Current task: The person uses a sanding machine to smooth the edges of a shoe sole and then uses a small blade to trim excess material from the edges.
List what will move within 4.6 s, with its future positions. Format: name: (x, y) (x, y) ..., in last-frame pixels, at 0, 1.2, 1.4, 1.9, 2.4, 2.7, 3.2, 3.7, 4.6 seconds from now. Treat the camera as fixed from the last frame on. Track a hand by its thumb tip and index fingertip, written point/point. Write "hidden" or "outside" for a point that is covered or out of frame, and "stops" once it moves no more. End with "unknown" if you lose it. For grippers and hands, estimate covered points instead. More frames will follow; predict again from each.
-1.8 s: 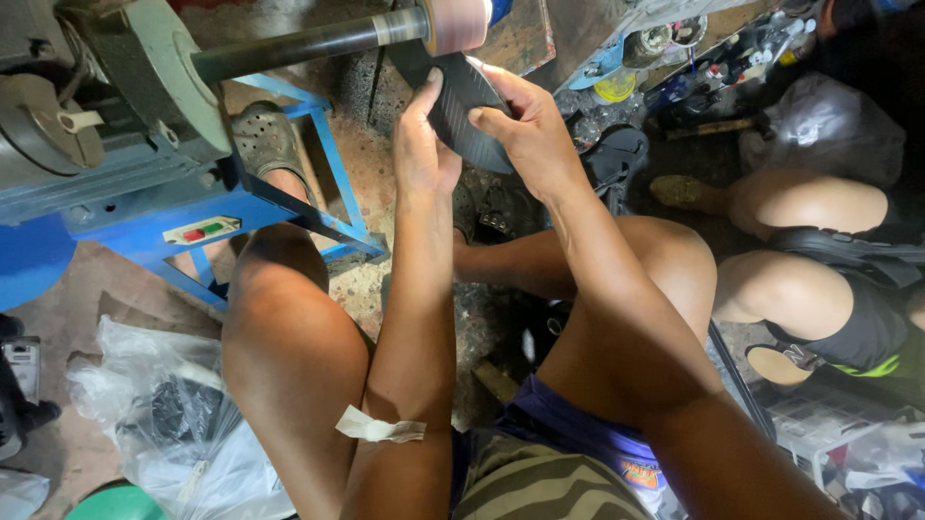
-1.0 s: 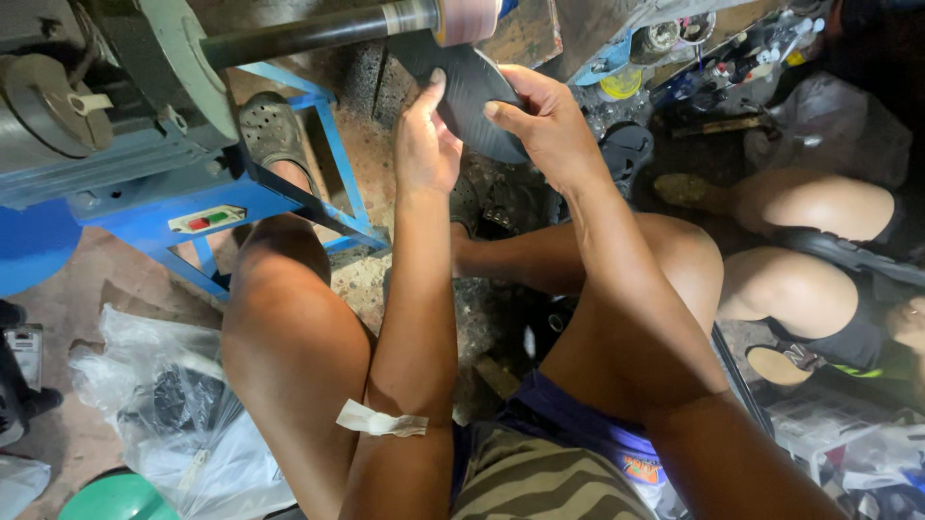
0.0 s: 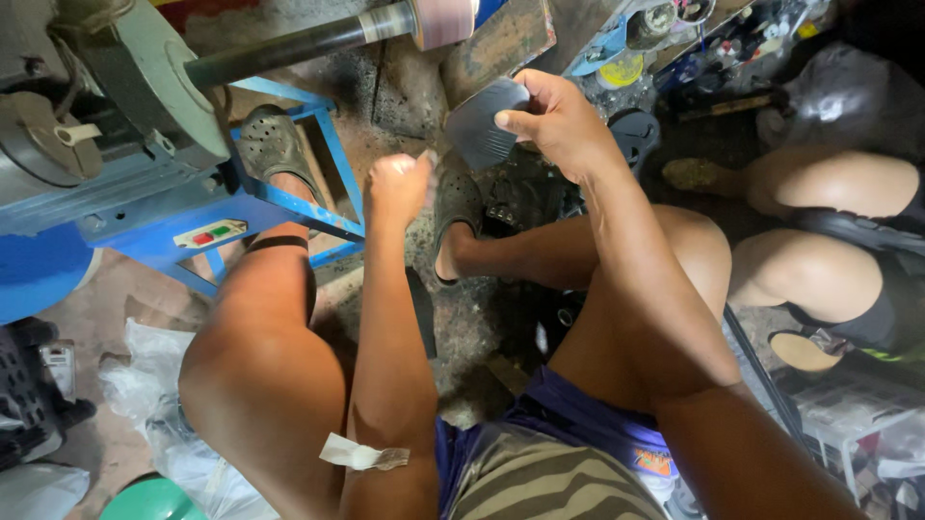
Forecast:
black ribbed rubber shoe sole: (484, 124) (436, 97) (425, 92) (404, 74) (406, 71) (416, 72) (410, 69) (429, 67) (442, 74)
left hand: (430, 158)/(428, 177) (408, 105)/(414, 100) (403, 105)/(407, 93) (379, 83)/(382, 71) (389, 81)/(391, 67) (403, 81)/(411, 71) (394, 75)/(394, 62) (417, 72)/(421, 56) (406, 83)/(429, 87)
right hand: (498, 115)/(496, 101) (475, 102)/(480, 100) (454, 94)/(451, 93) (428, 64)/(421, 74) (448, 60)/(437, 65) (451, 70)/(449, 73) (440, 66)/(440, 75) (460, 65)/(456, 76) (452, 79)/(453, 114)

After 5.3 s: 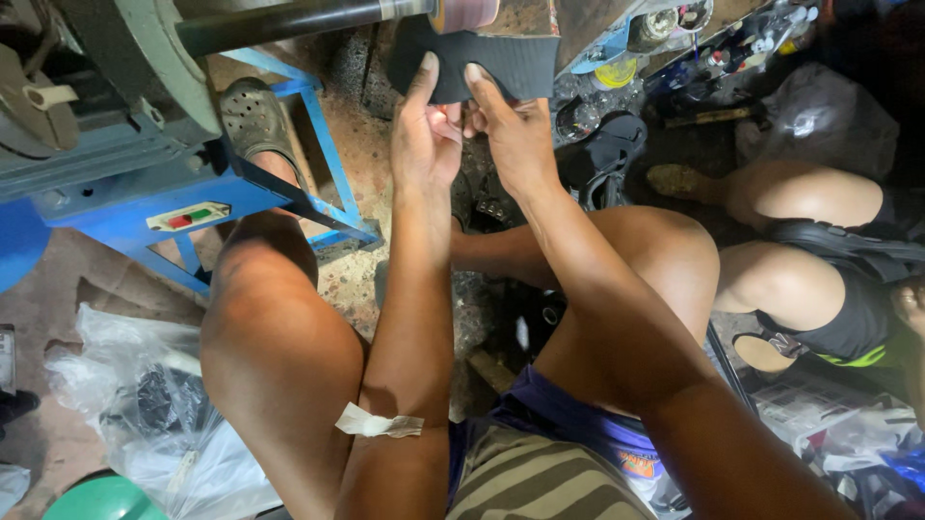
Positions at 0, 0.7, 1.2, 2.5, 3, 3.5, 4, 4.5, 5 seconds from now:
black ribbed rubber shoe sole: (468, 64) (484, 76) (486, 72) (500, 85) (490, 77) (466, 76) (420, 67) (450, 97) (483, 79)
left hand: (424, 59)/(449, 70) (417, 68)/(438, 58) (427, 65)/(451, 61) (431, 61)/(446, 48) (415, 61)/(450, 69) (393, 61)/(410, 46) (345, 69)/(348, 54) (392, 70)/(418, 63) (413, 61)/(430, 54)
right hand: (472, 72)/(470, 90) (475, 81)/(477, 100) (474, 81)/(473, 92) (487, 90)/(486, 98) (466, 83)/(469, 107) (493, 76)/(486, 75) (476, 48)/(460, 48) (493, 150)/(477, 75) (470, 79)/(472, 70)

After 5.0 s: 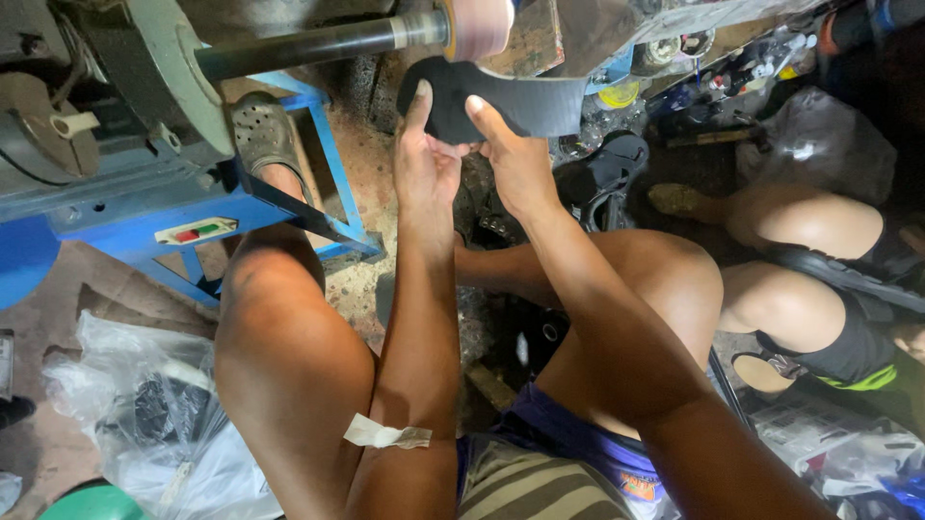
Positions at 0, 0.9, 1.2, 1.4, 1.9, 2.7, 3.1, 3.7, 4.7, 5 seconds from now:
black ribbed rubber shoe sole: (488, 103) (502, 117) (466, 143) (477, 154) (465, 119) (475, 124) (470, 107) (478, 127) stops
left hand: (422, 84)/(438, 77) (442, 93)/(446, 65) (413, 103)/(417, 84) (438, 108)/(433, 93) (424, 69)/(448, 53) (442, 85)/(458, 63) (429, 64)/(449, 49) (452, 93)/(459, 73) (435, 76)/(450, 59) (444, 83)/(454, 60)
right hand: (477, 103)/(479, 94) (500, 127)/(494, 115) (556, 171)/(530, 139) (524, 144)/(507, 123) (472, 129)/(479, 102) (486, 135)/(485, 113) (473, 116)/(478, 101) (480, 138)/(485, 119) (461, 139)/(458, 57) (471, 150)/(468, 75)

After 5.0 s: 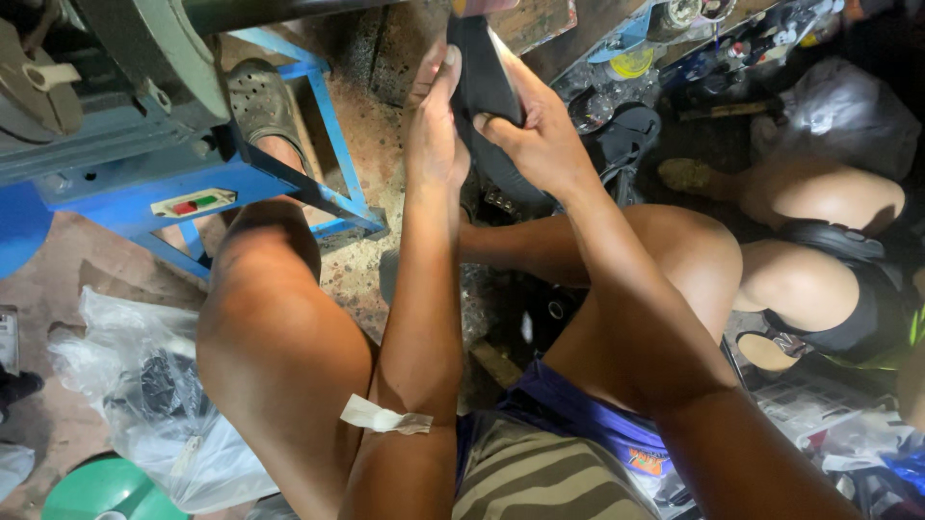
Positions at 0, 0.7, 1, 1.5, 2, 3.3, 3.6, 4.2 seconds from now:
black ribbed rubber shoe sole: (487, 101) (480, 113) (480, 96) (470, 89) (473, 97) (475, 89) (471, 83) (476, 71)
left hand: (452, 54)/(462, 29) (449, 52)/(460, 31) (465, 62)/(466, 52) (446, 48)/(449, 34) (460, 56)/(452, 39) (466, 55)/(458, 49) (463, 46)/(454, 44) (451, 39)/(427, 59)
right hand: (479, 125)/(477, 44) (472, 89)/(471, 33) (488, 77)/(479, 56) (471, 53)/(466, 19) (478, 65)/(470, 37) (480, 66)/(472, 47) (485, 55)/(478, 30) (489, 57)/(491, 45)

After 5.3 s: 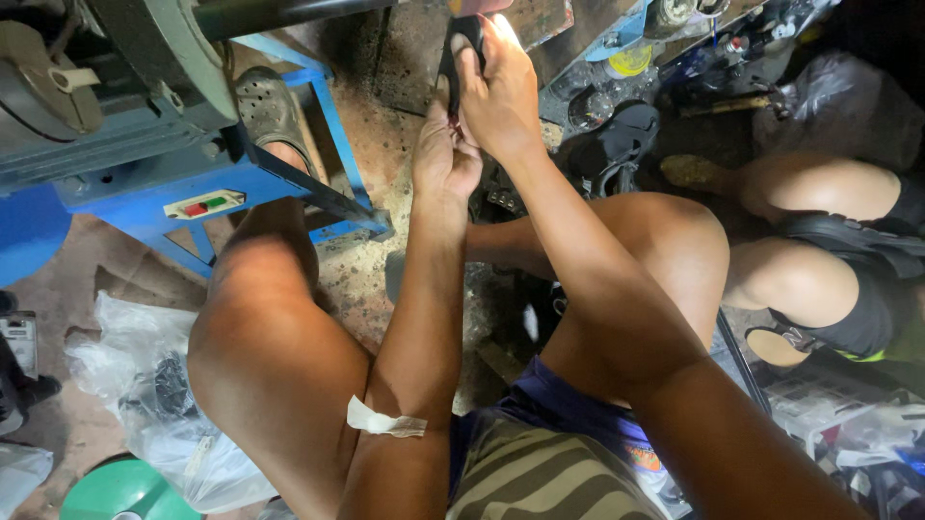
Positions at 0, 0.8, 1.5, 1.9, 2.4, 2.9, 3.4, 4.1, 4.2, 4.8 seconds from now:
black ribbed rubber shoe sole: (455, 72) (431, 66) (374, 78) (359, 84) (372, 67) (365, 60) (444, 93) (458, 111) (467, 118) (460, 75)
left hand: (437, 86)/(452, 81) (426, 83)/(431, 86) (387, 127)/(371, 119) (359, 147)/(369, 156) (359, 151)/(363, 142) (355, 169)/(373, 138) (431, 161)/(415, 155) (446, 94)/(468, 80) (450, 76)/(475, 63) (453, 83)/(464, 55)
right hand: (464, 43)/(476, 9) (487, 56)/(475, 36) (509, 70)/(520, 81) (543, 79)/(509, 89) (535, 71)/(530, 104) (560, 69)/(540, 43) (480, 113)/(465, 83) (460, 84)/(456, 62) (463, 62)/(452, 25) (473, 82)/(465, 53)

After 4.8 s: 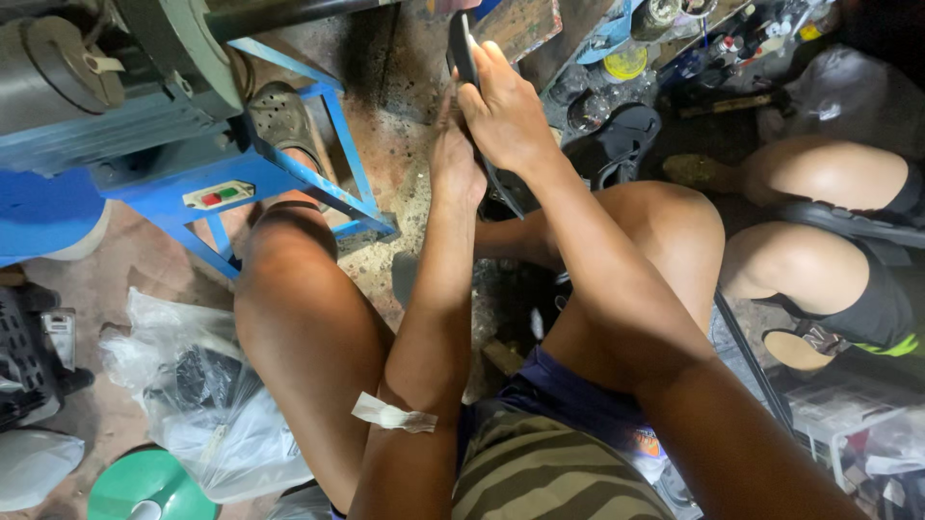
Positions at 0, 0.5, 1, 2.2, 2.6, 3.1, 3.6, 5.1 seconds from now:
black ribbed rubber shoe sole: (468, 90) (459, 100) (450, 92) hidden (327, 291) (327, 291) (327, 291) hidden
dark rubber shoe sole: (403, 280) (403, 280) (403, 280) (403, 280) (423, 294) (430, 296) (434, 207) (466, 122)
left hand: (455, 93)/(466, 68) (446, 93)/(443, 73) (406, 92)/(420, 118) (373, 264)/(348, 260) (421, 261)/(388, 271) (433, 270)/(401, 263) (453, 207)/(456, 185) (446, 109)/(450, 81)
right hand: (469, 89)/(462, 64) (485, 64)/(471, 50) (471, 57)/(472, 51) (491, 145)/(515, 130) (530, 179)/(528, 122) (528, 204)/(524, 142) (506, 112)/(528, 143) (479, 119)/(455, 72)

